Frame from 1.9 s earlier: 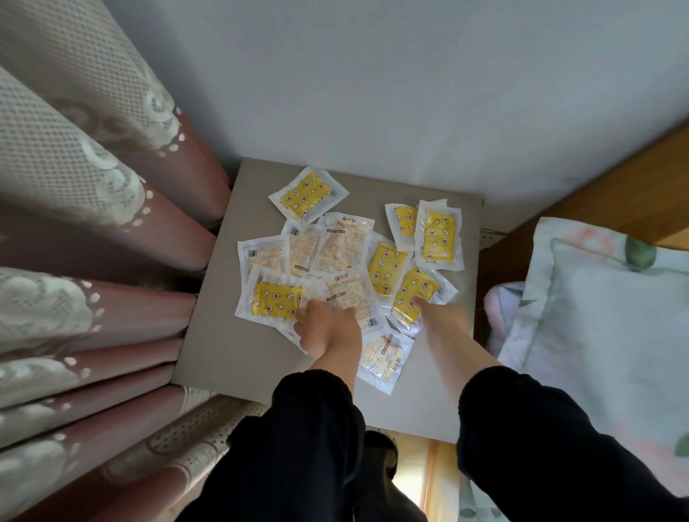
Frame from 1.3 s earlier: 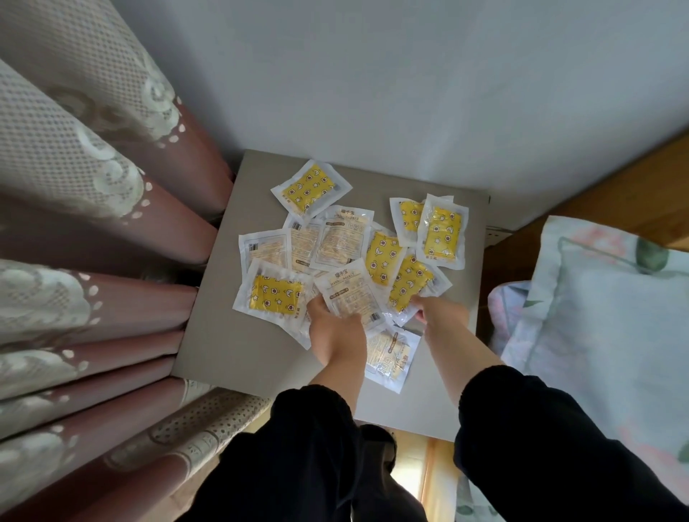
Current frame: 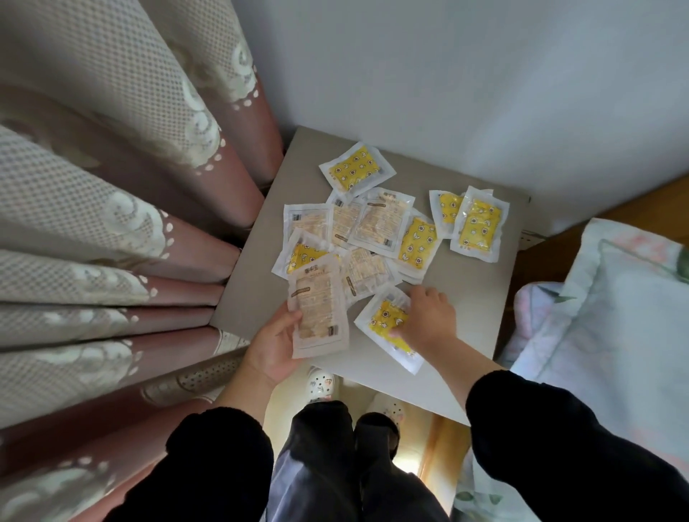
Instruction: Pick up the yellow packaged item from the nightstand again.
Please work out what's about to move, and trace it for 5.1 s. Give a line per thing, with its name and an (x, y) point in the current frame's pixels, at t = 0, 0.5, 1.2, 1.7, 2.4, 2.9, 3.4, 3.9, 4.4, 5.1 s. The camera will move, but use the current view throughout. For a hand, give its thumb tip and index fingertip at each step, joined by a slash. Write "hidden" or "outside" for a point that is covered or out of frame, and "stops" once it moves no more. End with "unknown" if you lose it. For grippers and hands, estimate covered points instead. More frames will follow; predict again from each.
bunch of packets, printed white side up: (318, 307) (317, 300) (312, 277) (317, 272) (315, 300) (300, 252) (314, 247) (319, 246) (322, 247) (316, 234)
bunch of yellow patterned packets: (392, 326) (403, 330) (425, 303) (411, 304) (413, 311) (424, 287) (425, 283) (423, 292) (426, 293) (425, 282)
left hand: (308, 321)/(316, 297) (313, 287)/(318, 278) (330, 275)/(332, 237) (320, 281)/(325, 250) (324, 304)/(325, 262) (305, 247)/(298, 247) (320, 239)/(310, 237) (327, 242)/(312, 235) (331, 239)/(313, 231) (321, 228)/(274, 186)
right hand: (389, 329)/(413, 294) (400, 333)/(415, 316) (413, 304)/(426, 304) (399, 306)/(409, 302) (399, 311)/(410, 305) (411, 282)/(422, 284) (409, 282)/(418, 282) (407, 290)/(415, 290) (411, 290)/(420, 290) (409, 281)/(418, 278)

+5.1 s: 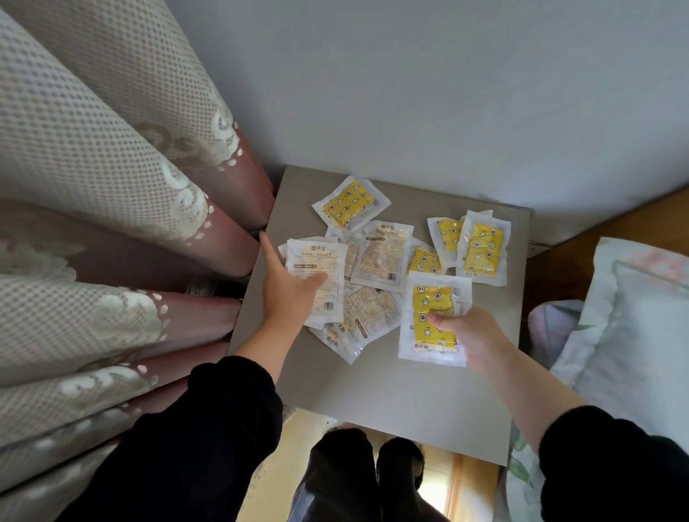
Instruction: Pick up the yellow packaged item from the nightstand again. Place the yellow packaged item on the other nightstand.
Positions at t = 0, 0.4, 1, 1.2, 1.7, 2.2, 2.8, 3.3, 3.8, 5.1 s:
bunch of packets, printed white side up: (317, 280) (303, 275) (304, 268) (304, 267) (319, 272) (368, 382) outside outside hidden hidden
bunch of yellow patterned packets: (435, 317) (397, 261) (372, 254) (367, 254) (362, 246) (451, 378) outside outside hidden hidden
left hand: (322, 274)/(269, 236) (302, 265)/(307, 265) (297, 252)/(312, 251) (297, 260)/(308, 252) (314, 274)/(322, 261) (365, 381)/(362, 363) outside outside unknown
right hand: (419, 318)/(428, 313) (381, 263)/(398, 260) (370, 255)/(402, 250) (362, 253)/(410, 245) (360, 248)/(381, 246) (441, 378)/(459, 372) outside outside unknown

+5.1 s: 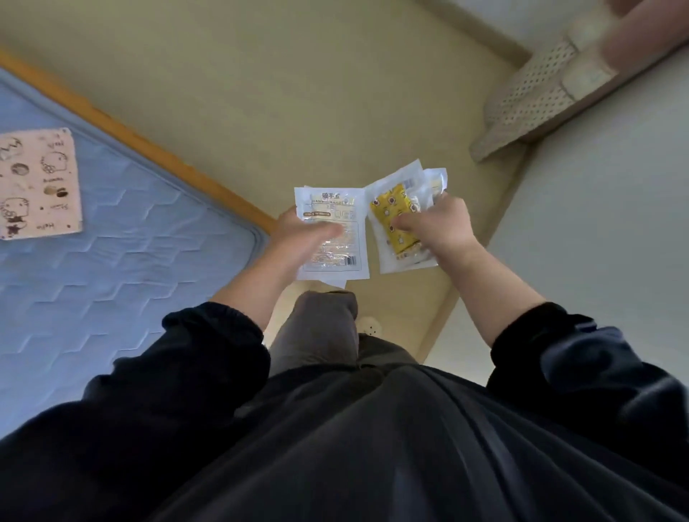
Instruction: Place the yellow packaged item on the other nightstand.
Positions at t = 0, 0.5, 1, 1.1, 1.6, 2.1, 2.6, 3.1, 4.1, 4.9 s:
bunch of packets, printed white side up: (333, 232) (251, 48) outside outside outside outside outside outside outside outside
bunch of yellow patterned packets: (399, 217) (312, 21) outside outside outside outside outside outside outside outside
left hand: (341, 228)/(339, 215) (258, 39)/(250, 32) outside outside outside outside outside outside outside outside
right hand: (395, 224)/(406, 216) (305, 26)/(320, 21) outside outside outside outside outside outside outside outside

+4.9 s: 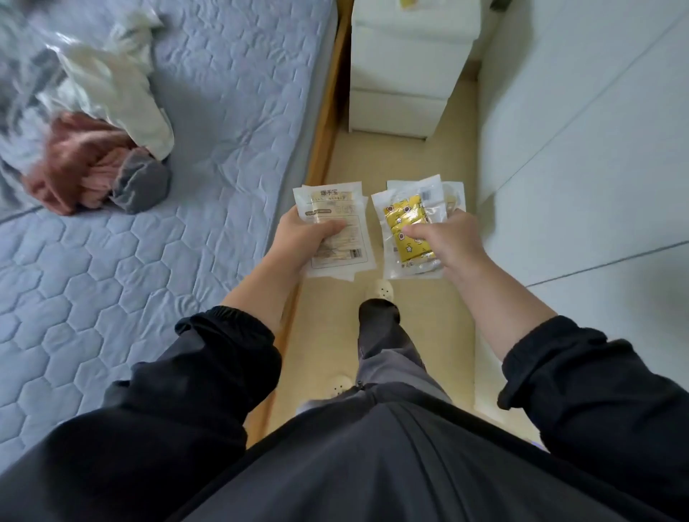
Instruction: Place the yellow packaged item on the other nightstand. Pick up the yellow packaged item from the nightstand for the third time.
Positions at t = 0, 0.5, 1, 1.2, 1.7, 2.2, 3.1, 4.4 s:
bunch of packets, printed white side up: (335, 227) (382, 26) outside outside outside outside outside hidden
bunch of yellow patterned packets: (411, 228) (444, 24) outside outside outside outside outside hidden
left hand: (344, 225)/(337, 212) (391, 19)/(381, 15) outside outside outside outside outside outside
right hand: (399, 226)/(419, 222) (436, 16)/(444, 22) outside outside outside outside outside outside

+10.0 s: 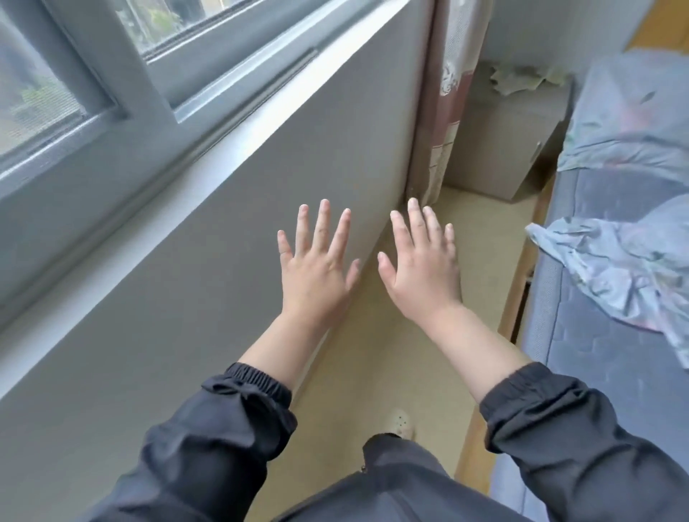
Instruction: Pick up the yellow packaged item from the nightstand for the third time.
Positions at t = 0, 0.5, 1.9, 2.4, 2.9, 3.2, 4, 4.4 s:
small stack of yellow patterned packets: hidden (533, 81) (533, 81) (533, 81) (532, 80) (532, 83) (542, 89) (548, 93)
left hand: (356, 260)/(342, 215) (444, 108)/(439, 85) (523, 54)/(512, 46) (512, 80)/(498, 83) (510, 88)/(501, 88) (515, 83)/(511, 85) (522, 80)/(518, 78) (518, 84)/(516, 80)
right hand: (382, 253)/(398, 220) (467, 99)/(479, 87) (557, 45)/(566, 42) (541, 74)/(542, 83) (529, 85)/(533, 85) (527, 90)/(530, 88) (546, 92)/(545, 93) (552, 95)/(550, 98)

